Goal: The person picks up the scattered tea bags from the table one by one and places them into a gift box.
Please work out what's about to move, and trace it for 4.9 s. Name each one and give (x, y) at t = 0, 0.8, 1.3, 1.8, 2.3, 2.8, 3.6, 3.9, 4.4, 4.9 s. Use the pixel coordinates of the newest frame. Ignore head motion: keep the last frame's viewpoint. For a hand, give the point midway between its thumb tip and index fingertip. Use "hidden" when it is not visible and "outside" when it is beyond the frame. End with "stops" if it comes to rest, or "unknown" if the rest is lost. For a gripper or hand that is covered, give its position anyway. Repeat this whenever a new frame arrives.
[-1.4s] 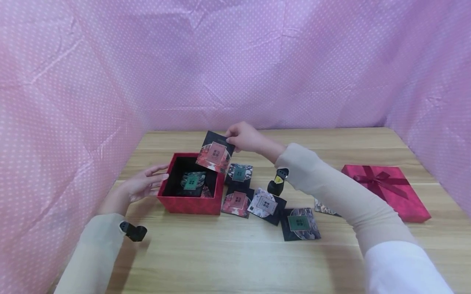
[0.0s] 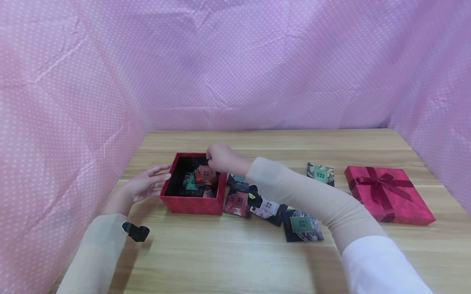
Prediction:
right hand: (209, 163) (209, 163) (226, 158) (265, 150) (293, 154) (315, 154) (321, 176) (317, 178) (318, 176) (320, 170)

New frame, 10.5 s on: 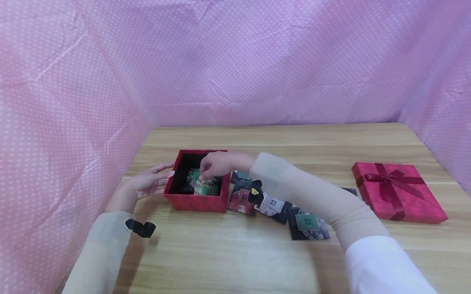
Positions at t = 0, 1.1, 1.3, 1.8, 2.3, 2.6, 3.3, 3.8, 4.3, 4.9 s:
tea bag with yellow label: (350, 192) (350, 192) (350, 192) (350, 192) (350, 192) (350, 192) (348, 207) (348, 206) (348, 206) (347, 198)
right hand: (200, 180) (251, 172) (261, 175) (282, 182) (302, 186) (312, 188) (330, 192) (333, 195) (340, 199) (340, 189)

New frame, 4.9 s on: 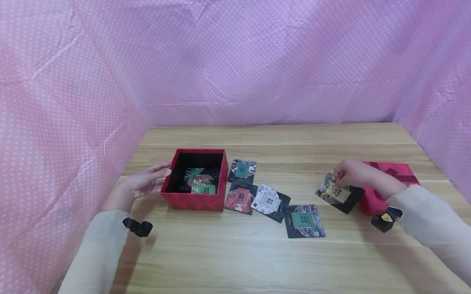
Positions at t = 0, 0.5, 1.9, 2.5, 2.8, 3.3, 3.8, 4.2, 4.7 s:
tea bag with yellow label: (339, 193) (333, 186) (308, 161) (287, 157) (277, 157) (252, 155) (229, 157) (215, 160) (195, 167)
right hand: (335, 187) (334, 180) (315, 155) (296, 151) (286, 151) (264, 148) (240, 150) (225, 153) (208, 159)

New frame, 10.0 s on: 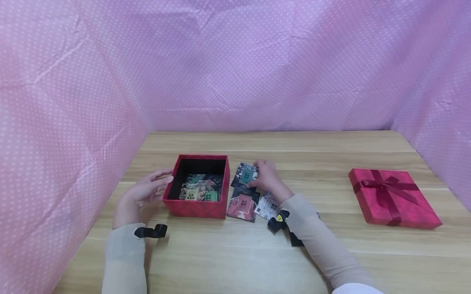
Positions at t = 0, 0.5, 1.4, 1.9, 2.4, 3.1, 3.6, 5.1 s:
black and white tea bag with teal label: (245, 176) (245, 178) (245, 175) (249, 168) (246, 159) (221, 155) (201, 163) (202, 182)
right hand: (248, 175) (249, 171) (254, 163) (260, 153) (259, 144) (237, 137) (215, 144) (207, 162)

